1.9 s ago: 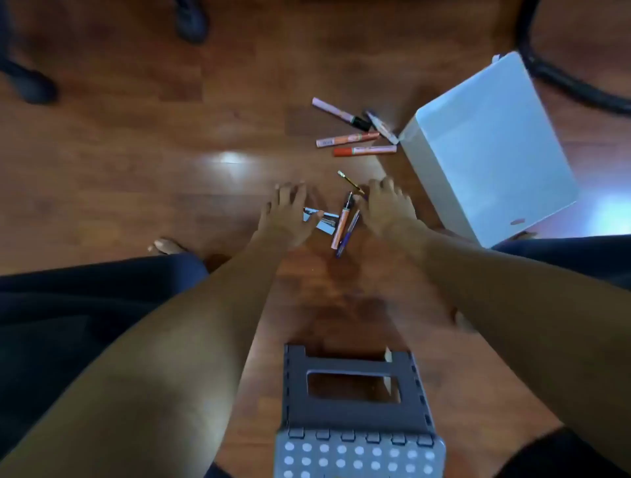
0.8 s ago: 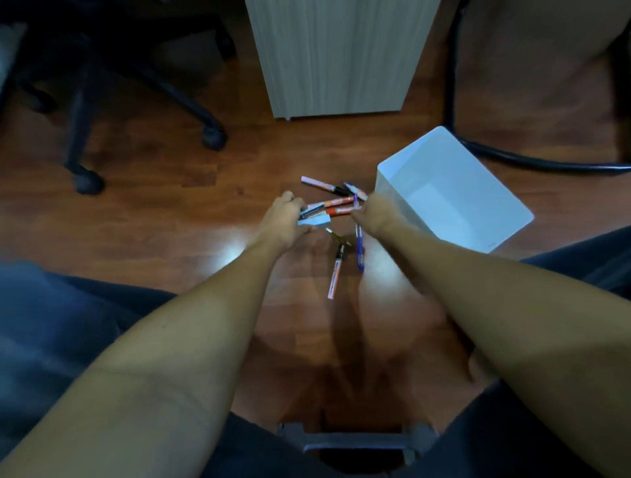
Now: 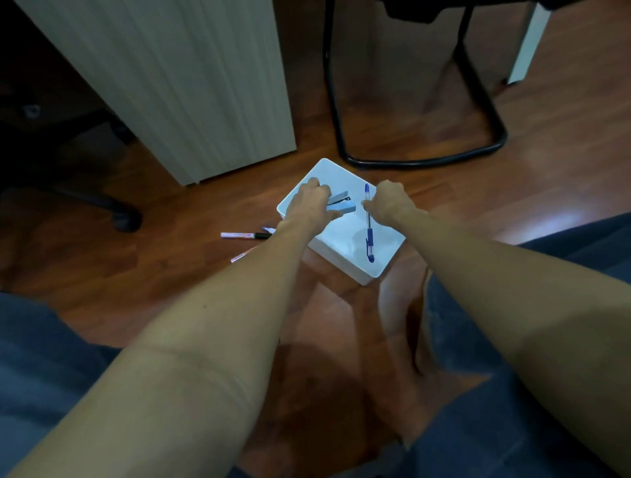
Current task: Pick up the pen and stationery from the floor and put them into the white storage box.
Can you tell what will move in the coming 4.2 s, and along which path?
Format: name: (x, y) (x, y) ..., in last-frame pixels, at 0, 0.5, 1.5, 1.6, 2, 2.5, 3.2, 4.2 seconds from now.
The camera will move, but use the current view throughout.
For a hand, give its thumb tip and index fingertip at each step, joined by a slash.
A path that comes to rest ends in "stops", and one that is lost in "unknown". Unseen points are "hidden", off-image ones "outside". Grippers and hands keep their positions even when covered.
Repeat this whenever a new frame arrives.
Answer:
light blue stapler: (338, 204) (335, 239) stops
blue ballpoint pen: (369, 224) (354, 234) stops
short yellow pencil: (270, 280) (270, 280) (270, 280) (270, 280) (259, 279) (242, 236) (346, 265) (346, 265)
black-capped marker: (275, 315) (275, 315) (275, 315) (275, 315) (270, 311) (248, 245) (329, 226) (329, 226)
left hand: (340, 210)/(327, 194) (315, 206)/(305, 195) unknown
right hand: (364, 201)/(374, 201) (348, 205)/(364, 197) (274, 275)/(282, 276) (268, 279)/(276, 278) (264, 284)/(269, 287) (263, 237)/(271, 241) (365, 217)/(378, 218) (272, 248)/(271, 244)

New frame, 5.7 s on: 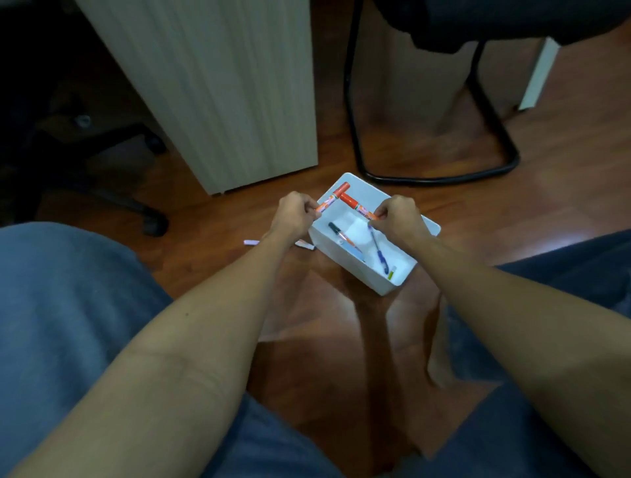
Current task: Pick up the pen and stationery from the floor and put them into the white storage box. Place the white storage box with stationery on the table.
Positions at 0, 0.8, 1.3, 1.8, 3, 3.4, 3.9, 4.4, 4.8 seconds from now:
black-capped marker: (258, 242) (258, 242) (258, 242) (276, 251) (336, 194) (296, 274) stops
orange-red marker: (332, 198) (349, 216) (358, 226) stops
red-capped marker: (359, 207) (369, 253) stops
white correction pen: (305, 244) (305, 244) (305, 244) (293, 245) (362, 207) (326, 257) stops
white storage box: (371, 234) (371, 234) (371, 234) (371, 234) (371, 234) (371, 234) (352, 240) (313, 252) (284, 218)
left hand: (316, 214)/(317, 211) (284, 204)/(280, 203) (253, 234)/(247, 230) (267, 257)/(265, 249) (338, 204)/(331, 207) (351, 196)/(342, 185) (304, 213)/(294, 231) (256, 243)/(274, 247) (223, 204)/(241, 213)
right hand: (372, 224)/(378, 222) (332, 217)/(339, 210) (286, 237)/(292, 237) (299, 242)/(294, 243) (357, 218)/(371, 222) (410, 224)/(427, 212) (392, 237)/(416, 212) (359, 218)/(350, 219) (324, 187)/(321, 189)

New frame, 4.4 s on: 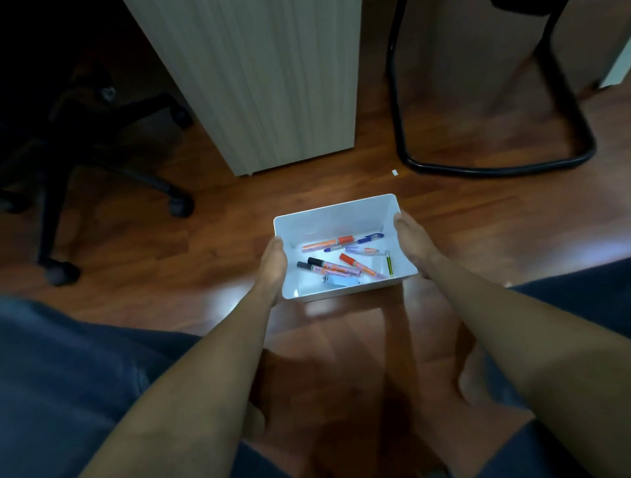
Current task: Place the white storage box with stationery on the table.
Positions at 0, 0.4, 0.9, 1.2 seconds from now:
white storage box: (342, 247) (312, 208) (278, 150) (221, 4)
left hand: (281, 237)/(300, 241) (247, 192)/(265, 201) (184, 118)/(208, 137) outside
right hand: (396, 214)/(385, 214) (358, 175)/(353, 177) (339, 96)/(333, 101) outside

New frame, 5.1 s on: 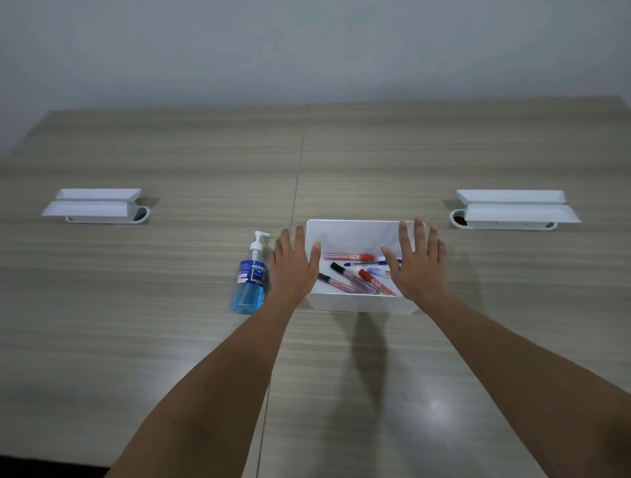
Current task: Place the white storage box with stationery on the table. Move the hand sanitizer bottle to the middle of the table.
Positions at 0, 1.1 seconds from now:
left hand: (316, 245)/(299, 228) (244, 280)/(247, 279)
right hand: (388, 250)/(406, 228) (253, 283)/(251, 282)

